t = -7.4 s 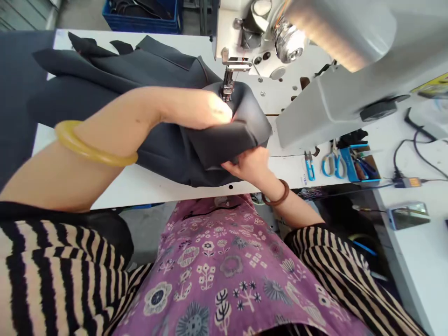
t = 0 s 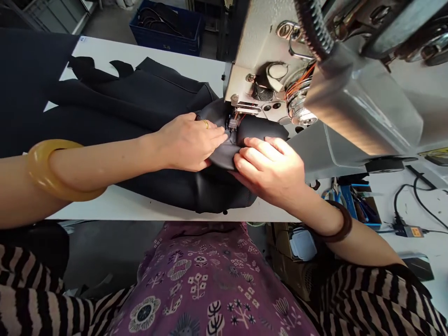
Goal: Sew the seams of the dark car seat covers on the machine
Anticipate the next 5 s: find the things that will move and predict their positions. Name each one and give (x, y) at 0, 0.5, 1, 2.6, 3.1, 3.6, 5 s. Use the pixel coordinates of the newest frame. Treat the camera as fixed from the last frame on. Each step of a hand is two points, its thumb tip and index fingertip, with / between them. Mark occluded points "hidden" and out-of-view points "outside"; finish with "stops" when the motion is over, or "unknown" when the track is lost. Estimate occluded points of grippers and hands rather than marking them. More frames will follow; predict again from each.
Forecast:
dark car seat cover: (165, 112) (168, 111) (179, 175) (164, 125) (163, 183) (162, 179) (160, 173)
right hand: (233, 166)/(240, 166) (274, 150)/(270, 157) unknown

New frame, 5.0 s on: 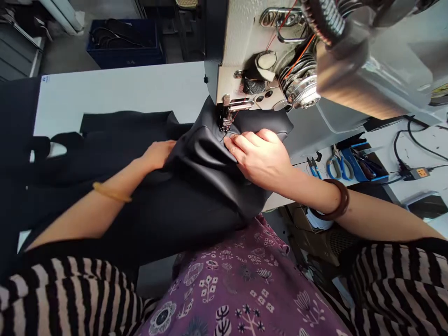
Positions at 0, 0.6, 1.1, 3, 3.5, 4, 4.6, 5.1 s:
dark car seat cover: (168, 191) (171, 204) (179, 210) (186, 207) (187, 213) (179, 208) (185, 210) (189, 212)
left hand: (179, 146)/(178, 147) (193, 138)/(205, 146) (199, 145)/(212, 146) (219, 139)/(215, 139) (217, 137)/(211, 142) (212, 137)/(212, 145) (214, 135)/(211, 143) (214, 135)/(212, 141)
right hand: (236, 150)/(223, 143) (223, 179)/(229, 149) (234, 157)/(233, 151) (237, 145)/(232, 141) (225, 164)/(230, 137) (227, 159)/(228, 146) (233, 152)/(227, 141) (233, 149)/(228, 137)

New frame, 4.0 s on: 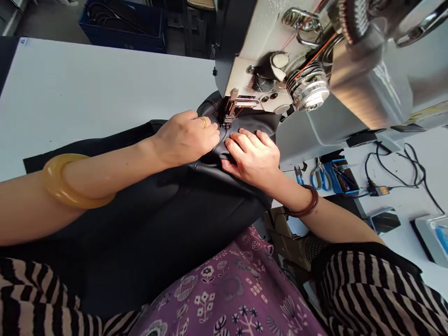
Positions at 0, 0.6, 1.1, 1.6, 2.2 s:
dark car seat cover: (168, 201) (174, 203) (178, 205) (176, 201) (176, 207)
left hand: (213, 132)/(210, 141) (214, 131)/(210, 139) (215, 131)/(210, 137) (220, 135)/(215, 133) (218, 133)/(214, 134)
right hand: (223, 156)/(226, 144) (230, 150)/(225, 139) (230, 147)/(227, 136) (230, 151)/(227, 143) (231, 149)/(227, 136)

